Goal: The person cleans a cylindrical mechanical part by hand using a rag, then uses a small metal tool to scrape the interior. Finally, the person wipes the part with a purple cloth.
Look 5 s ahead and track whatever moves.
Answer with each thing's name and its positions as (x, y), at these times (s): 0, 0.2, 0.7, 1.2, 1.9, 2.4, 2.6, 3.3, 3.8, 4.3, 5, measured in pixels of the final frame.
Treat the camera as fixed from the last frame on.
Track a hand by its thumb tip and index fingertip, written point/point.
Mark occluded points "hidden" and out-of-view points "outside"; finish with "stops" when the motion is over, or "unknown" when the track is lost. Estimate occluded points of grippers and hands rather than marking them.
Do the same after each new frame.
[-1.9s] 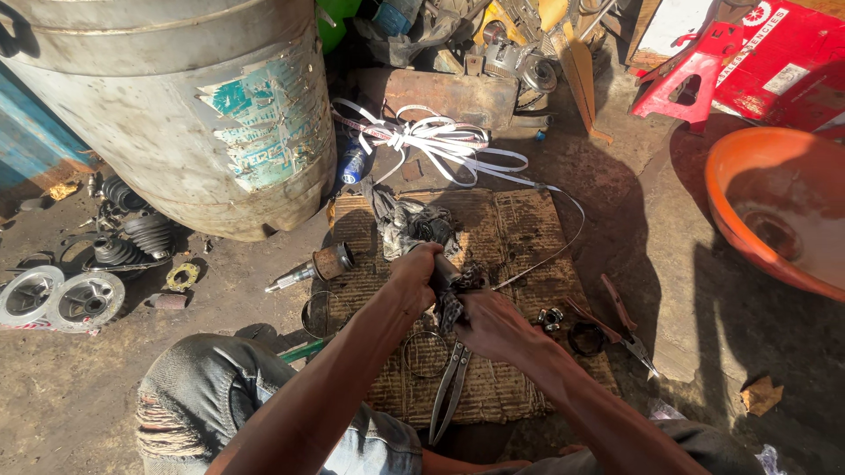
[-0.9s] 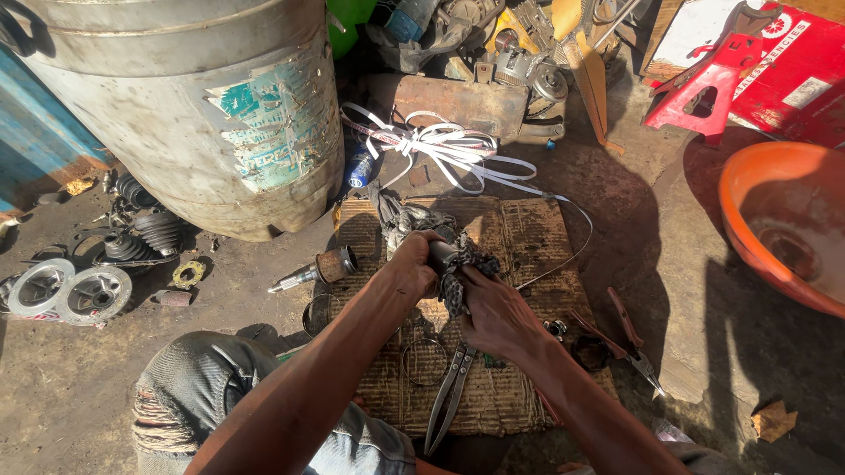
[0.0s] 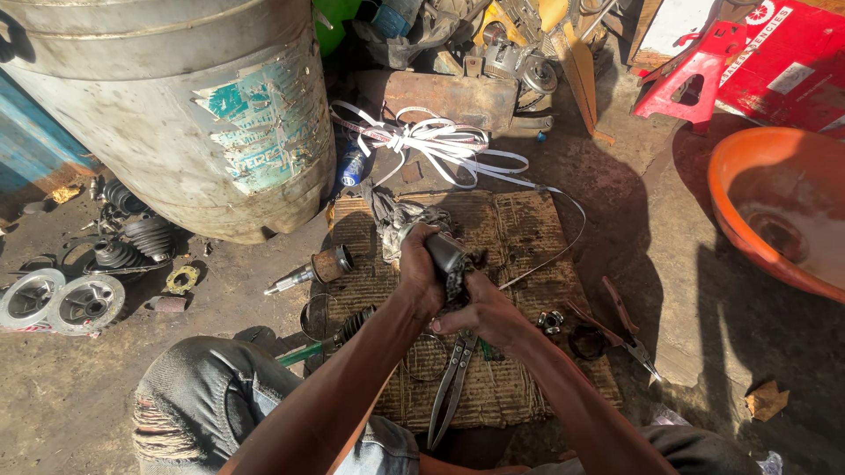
cylindrical metal CV joint housing: (442, 251) (451, 249) (431, 226) (430, 233) (471, 230) (470, 231) (465, 235) (429, 236) (461, 254) (464, 239) (479, 221)
dark greasy patterned rag: (457, 285) (471, 278) (488, 253) (506, 248) (494, 267) (494, 260) (489, 265) (508, 247) (486, 284) (459, 317) (460, 304)
left hand: (436, 230)/(444, 237) (447, 225)/(456, 232) (420, 206)/(434, 208) (405, 212)/(427, 208) (469, 195)/(474, 212) (462, 197)/(467, 208) (459, 204)/(455, 208) (414, 214)/(435, 213) (459, 232)/(449, 238) (462, 208)/(482, 206) (473, 198)/(491, 212)
right hand: (444, 328)/(444, 283) (469, 314)/(448, 276) (510, 292)/(477, 249) (520, 298)/(491, 244) (489, 292)/(468, 260) (497, 291)/(477, 261) (499, 294)/(479, 265) (527, 284)/(512, 249) (490, 310)/(495, 289) (475, 313)/(461, 275) (477, 297)/(476, 254)

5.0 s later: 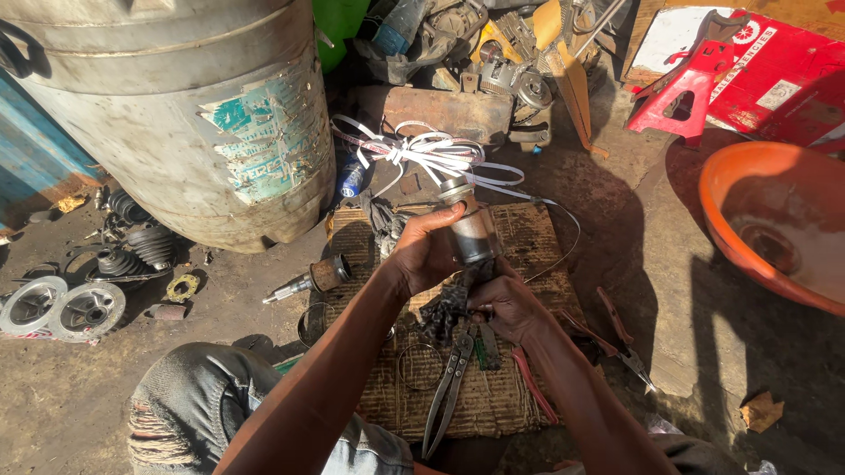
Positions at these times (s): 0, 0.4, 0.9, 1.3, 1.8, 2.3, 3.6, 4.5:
cylindrical metal CV joint housing: (466, 226) (472, 234) (453, 232) (476, 227) (402, 211) (396, 267) (404, 276) (405, 281)
dark greasy patterned rag: (449, 306) (480, 272) (464, 275) (460, 292) (471, 275) (437, 266) (397, 267) (397, 267)
flat metal knife blade: (488, 346) (488, 346) (488, 346) (488, 346) (488, 346) (488, 346) (502, 339) (483, 262)
left hand: (460, 203)/(479, 217) (487, 222)/(476, 241) (480, 221)/(475, 243) (460, 201)/(473, 225) (433, 226)/(419, 215) (409, 282)/(406, 253) (425, 283)/(415, 276) (425, 286)/(417, 274)
right hand: (466, 300)/(466, 259) (467, 299)/(469, 279) (460, 300)/(468, 270) (474, 294)/(469, 270) (488, 299)/(487, 282) (476, 283)/(488, 285) (496, 335)/(511, 315) (501, 261)/(503, 250)

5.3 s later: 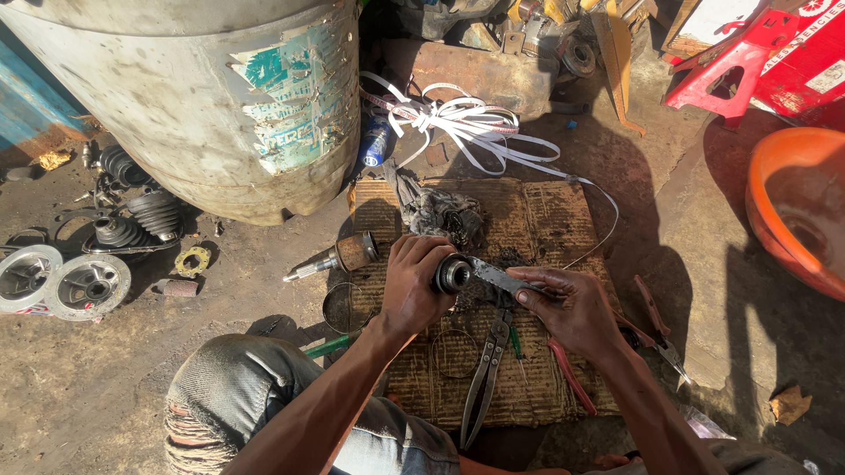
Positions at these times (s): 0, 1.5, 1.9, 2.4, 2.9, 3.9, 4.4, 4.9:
cylindrical metal CV joint housing: (449, 274) (461, 303) (457, 278) (448, 267) (449, 268) (451, 286) (452, 288) (452, 278)
flat metal knife blade: (512, 282) (502, 294) (515, 266) (486, 279) (482, 279) (482, 295) (490, 300) (492, 295)
left hand: (458, 277)/(456, 255) (445, 317)/(471, 289) (447, 300)/(448, 273) (442, 282)/(439, 269) (450, 287)/(442, 279) (459, 313)/(458, 303) (450, 319)/(442, 309) (463, 304)/(458, 299)
right hand: (521, 298)/(511, 274) (539, 295)/(508, 290) (527, 275)/(514, 250) (493, 285)/(488, 265) (500, 298)/(490, 272) (503, 310)/(487, 291) (513, 316)/(499, 302) (514, 308)/(501, 292)

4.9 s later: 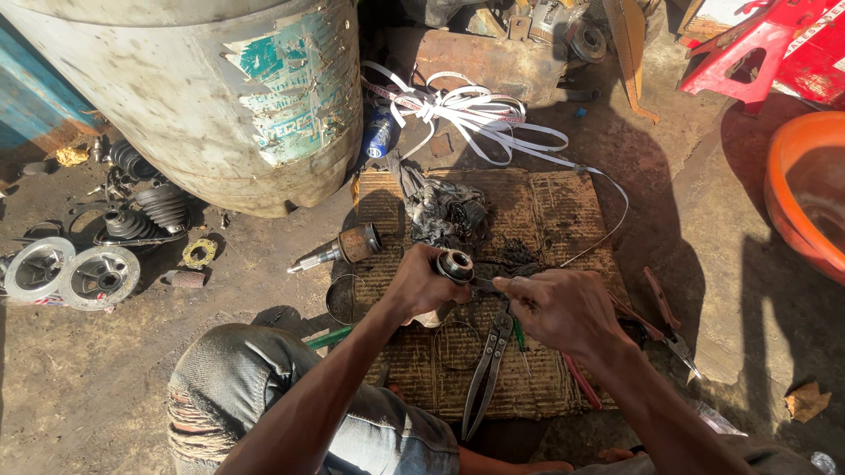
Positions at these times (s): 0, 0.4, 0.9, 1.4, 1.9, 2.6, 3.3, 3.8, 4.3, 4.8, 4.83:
cylindrical metal CV joint housing: (450, 269) (445, 261) (439, 251) (444, 256) (456, 277) (462, 284) (456, 285) (456, 276) (457, 278) (456, 289) (456, 290)
flat metal knife blade: (490, 286) (519, 268) (483, 275) (479, 283) (494, 272) (498, 286) (487, 281) (478, 298) (507, 310) (480, 307) (483, 302)
left hand: (462, 296)/(457, 291) (459, 286)/(455, 277) (449, 257)/(436, 243) (446, 267)/(437, 243) (458, 291)/(461, 264) (446, 295)/(457, 276) (441, 295)/(450, 285) (439, 281)/(450, 265) (445, 278)/(454, 263) (440, 299)/(447, 283) (442, 299)/(450, 281)
right hand: (513, 299)/(500, 283) (532, 277)/(525, 259) (495, 287)/(497, 268) (489, 295)/(493, 277) (505, 285)/(493, 269) (512, 294)/(504, 280) (504, 293)/(485, 279) (491, 302)/(485, 304) (504, 290)/(492, 304) (487, 316)/(486, 322) (491, 309)/(486, 318)

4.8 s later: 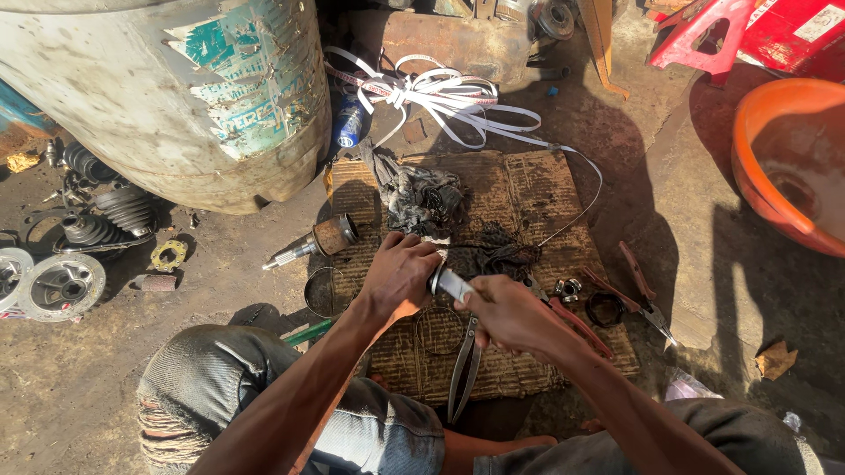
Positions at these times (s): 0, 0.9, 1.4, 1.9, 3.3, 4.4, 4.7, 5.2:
cylindrical metal CV joint housing: (434, 278) (441, 271) (434, 270) (435, 263) (429, 258) (427, 255) (423, 250) (437, 263)
flat metal knife blade: (459, 289) (477, 277) (492, 270) (470, 277) (521, 258) (473, 279) (456, 295) (530, 302)
left hand: (421, 288)/(427, 269) (427, 287)/(431, 256) (434, 291)/(440, 267) (432, 278)/(437, 268) (426, 269)/(428, 245) (423, 265)/(422, 251) (423, 269)/(420, 246) (438, 280)/(443, 248)
right hand: (467, 295)/(464, 305) (474, 271)/(456, 287) (501, 275)/(470, 255) (487, 288)/(478, 275) (523, 260)/(534, 279) (472, 266)/(484, 267) (463, 298)/(473, 305) (533, 303)/(547, 309)

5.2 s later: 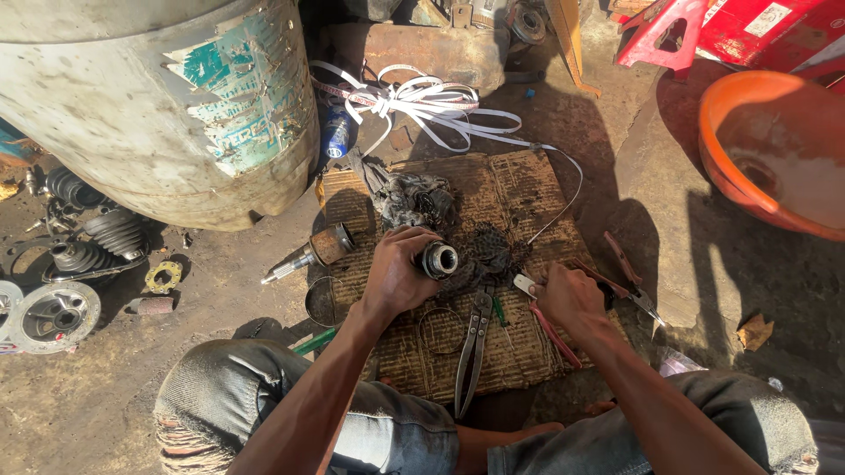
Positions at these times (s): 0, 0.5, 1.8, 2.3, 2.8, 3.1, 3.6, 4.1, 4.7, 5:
cylindrical metal CV joint housing: (437, 260) (442, 263) (451, 273) (449, 269) (444, 263) (439, 255) (438, 253) (445, 259) (452, 269) (453, 270)
flat metal knife blade: (531, 288) (535, 330) stops
small green-handled screwdriver: (500, 314) (508, 297) (484, 234) (481, 239) (479, 240) (480, 242) (490, 231) (500, 223) stops
left hand: (440, 276)/(442, 245) (446, 271)/(441, 261) (439, 295)/(440, 265) (440, 292)/(438, 271) (439, 281)/(434, 271) (438, 270)/(439, 265) (453, 276)/(446, 265) (461, 279)/(455, 262) (440, 283)/(451, 249) (445, 289)/(453, 253)
right hand: (530, 293)/(544, 297) (507, 305)/(517, 277) (477, 239)/(482, 224) (476, 243)/(478, 228) (477, 247)/(474, 236) (481, 244)/(476, 238) (486, 233)/(486, 228) (494, 228)/(500, 213) (492, 231)/(498, 218) (491, 233)/(497, 219)

